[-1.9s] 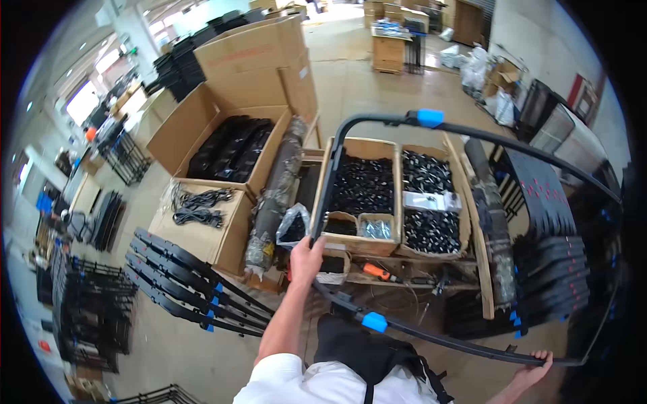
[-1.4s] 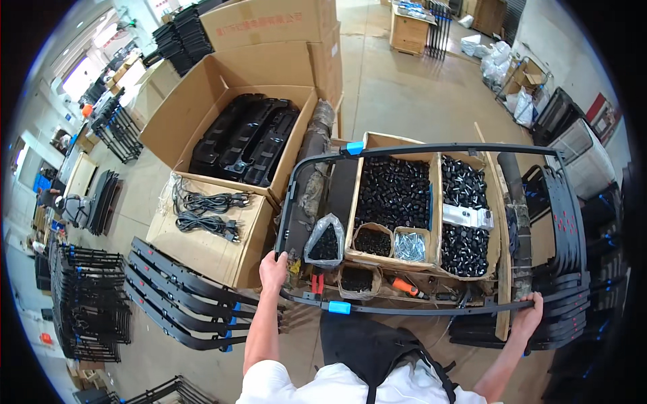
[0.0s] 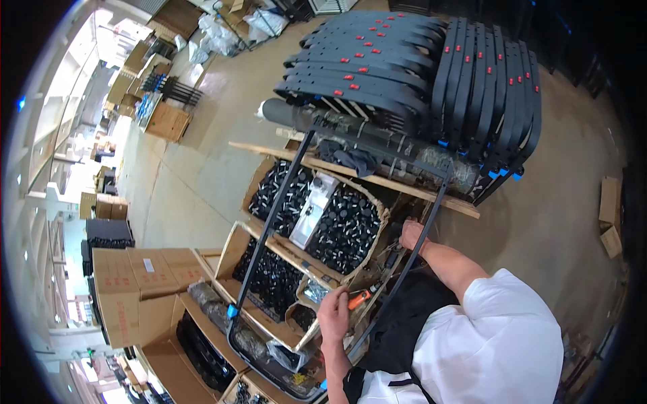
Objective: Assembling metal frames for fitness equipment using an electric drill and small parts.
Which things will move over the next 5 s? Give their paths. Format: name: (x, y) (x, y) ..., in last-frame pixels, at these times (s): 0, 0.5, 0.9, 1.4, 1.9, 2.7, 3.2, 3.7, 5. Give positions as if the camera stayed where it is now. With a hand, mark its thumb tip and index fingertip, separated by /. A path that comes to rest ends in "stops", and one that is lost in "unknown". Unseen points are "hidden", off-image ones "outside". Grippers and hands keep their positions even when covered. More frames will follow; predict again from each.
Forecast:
black pistol-grip drill with hose: (406, 237) (469, 237) (485, 177) (474, 172) (472, 176) (472, 179) (442, 154) (291, 101) (291, 105)
left hand: (344, 295)/(344, 289) (397, 230)/(399, 224) (465, 146)/(476, 151) (463, 149)/(469, 156) (461, 156)/(467, 161) (464, 150)/(470, 158) (434, 125)/(441, 135) (279, 90)/(291, 93) (278, 95)/(290, 96)
right hand: (404, 235)/(408, 221) (474, 252)/(474, 242) (483, 193)/(486, 188) (474, 187)/(473, 177) (471, 189)/(473, 178) (472, 194)/(477, 194) (446, 169)/(453, 164) (302, 111)/(313, 115) (307, 117)/(310, 120)

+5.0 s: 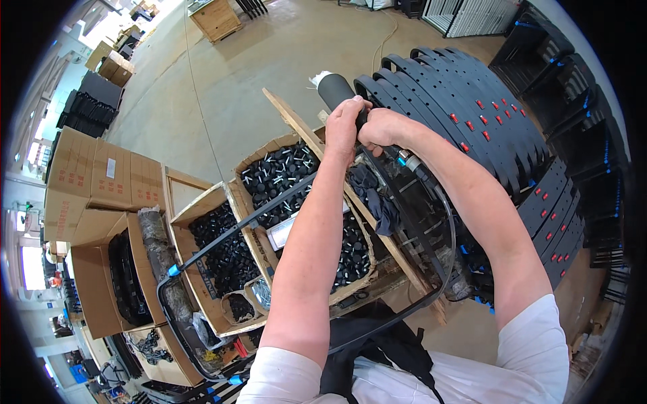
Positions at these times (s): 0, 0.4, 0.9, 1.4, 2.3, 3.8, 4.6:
black pistol-grip drill with hose: (364, 121) (343, 137) (213, 216) (216, 216) (216, 215) (311, 379) (312, 376)
left hand: (357, 97)/(368, 107) (331, 112)/(343, 122) (198, 197)/(210, 199) (201, 198)/(213, 202) (199, 197)/(213, 200) (303, 371)/(308, 369) (308, 369)/(310, 368)
right hand: (368, 144)/(368, 145) (339, 155)/(353, 158) (219, 230)/(235, 232) (221, 230)/(238, 230) (227, 233)/(236, 227) (317, 388)/(330, 380) (321, 385)/(333, 375)

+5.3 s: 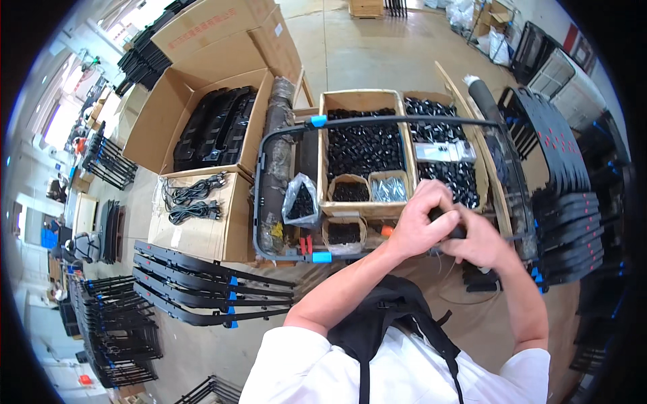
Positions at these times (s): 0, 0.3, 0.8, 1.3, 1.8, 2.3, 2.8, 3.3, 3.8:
black pistol-grip drill with hose: (447, 224) (376, 218) (325, 174) (327, 170) (325, 166) (325, 166) (324, 167) (331, 169) (334, 167)
left hand: (456, 215)/(448, 216) (354, 196)/(366, 209) (323, 157)/(323, 171) (325, 153)/(322, 166) (326, 152)/(318, 163) (325, 152)/(317, 162) (325, 155)/(316, 166) (334, 159)/(320, 167) (336, 157)/(323, 165)
right hand: (446, 246)/(446, 223) (385, 235)/(382, 204) (335, 191)/(330, 164) (334, 186)/(334, 162) (331, 183)/(333, 152) (330, 181)/(329, 164) (329, 184)/(328, 167) (336, 187)/(339, 164) (340, 185)/(343, 163)

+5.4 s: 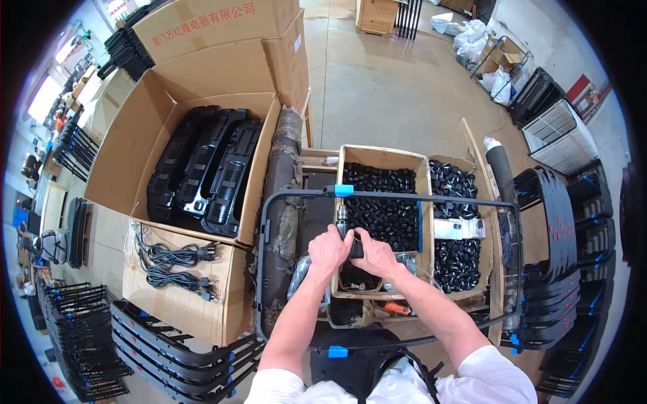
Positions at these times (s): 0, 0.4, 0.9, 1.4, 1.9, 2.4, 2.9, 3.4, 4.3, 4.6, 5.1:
black pistol-grip drill with hose: (349, 238) (348, 239) (347, 241) (348, 250) (347, 345) (330, 377) (325, 372) (327, 366) (325, 364) (325, 366) (324, 370)
left hand: (353, 232)/(333, 237) (352, 230)/(333, 236) (352, 233)/(333, 238) (351, 243)/(332, 246) (352, 339)/(337, 333) (332, 370)/(327, 371) (328, 367)/(321, 366) (330, 362)/(319, 358) (330, 359)/(319, 356) (329, 361)/(319, 359) (330, 366)/(321, 364)
right hand: (355, 262)/(359, 230) (354, 260)/(355, 238) (354, 263)/(354, 241) (353, 272)/(353, 248) (359, 364)/(356, 347) (344, 391)/(341, 373) (335, 389)/(336, 368) (335, 386)/(337, 362) (333, 384)/(333, 370) (333, 385)/(333, 372) (333, 389)/(334, 373)

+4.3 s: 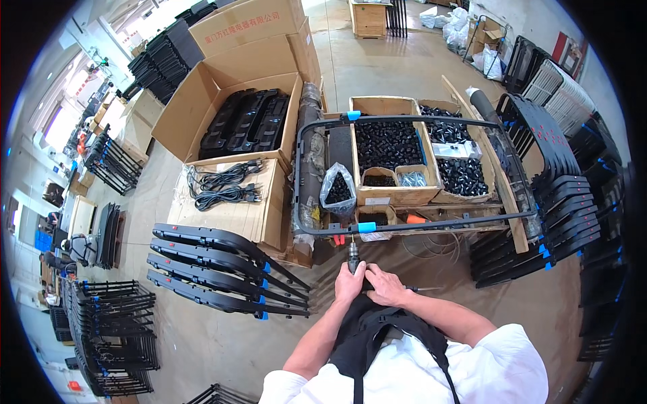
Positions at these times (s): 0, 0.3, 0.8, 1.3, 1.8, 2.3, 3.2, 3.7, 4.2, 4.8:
black pistol-grip drill with hose: (359, 271) (360, 274) (361, 278) (373, 277) (373, 274) (373, 270) (372, 275) (409, 281) (487, 226) (493, 215)
left hand: (363, 263)/(353, 269) (363, 266)/(353, 272) (364, 271)/(355, 277) (373, 271)/(365, 277) (372, 267)/(363, 274) (373, 263)/(361, 269) (374, 270)/(362, 275) (390, 281)/(385, 283) (447, 214)/(445, 215) (443, 187)/(444, 181)
right hand: (369, 294)/(367, 275) (369, 296)/(367, 278) (370, 302)/(369, 280) (379, 300)/(381, 277) (380, 297)/(382, 271) (379, 293)/(381, 266) (380, 299)/(380, 284) (406, 304)/(409, 288) (477, 245)/(487, 236) (483, 240)/(487, 232)

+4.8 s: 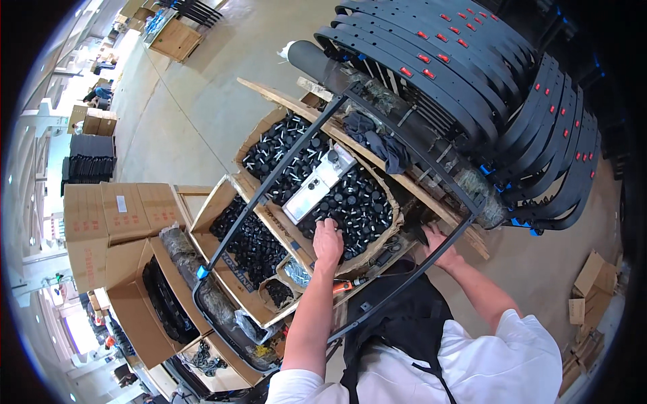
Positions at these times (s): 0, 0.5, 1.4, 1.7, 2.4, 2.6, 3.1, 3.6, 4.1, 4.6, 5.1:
black round-headed threaded foot: hidden (341, 238) (324, 96) (330, 97) (337, 95) stops
black round-headed threaded foot: hidden (377, 209) (420, 249) (435, 242) (483, 221) (483, 221) (475, 222) (476, 215) (476, 221) (479, 213) (479, 223)
left hand: (337, 230)/(332, 223) (341, 231)/(343, 224) (332, 95)/(329, 89) (335, 100)/(329, 90) (338, 95)/(337, 82) (333, 96)/(336, 87) (338, 93)/(342, 88) stops
right hand: (425, 248)/(426, 228) (379, 226)/(382, 223) (421, 257)/(418, 245) (434, 249)/(431, 237) (479, 230)/(481, 215) (483, 230)/(486, 215) (473, 233)/(478, 219) (473, 217)/(482, 215) (473, 228)/(488, 221) (473, 222)/(491, 222) (482, 242)/(490, 232)

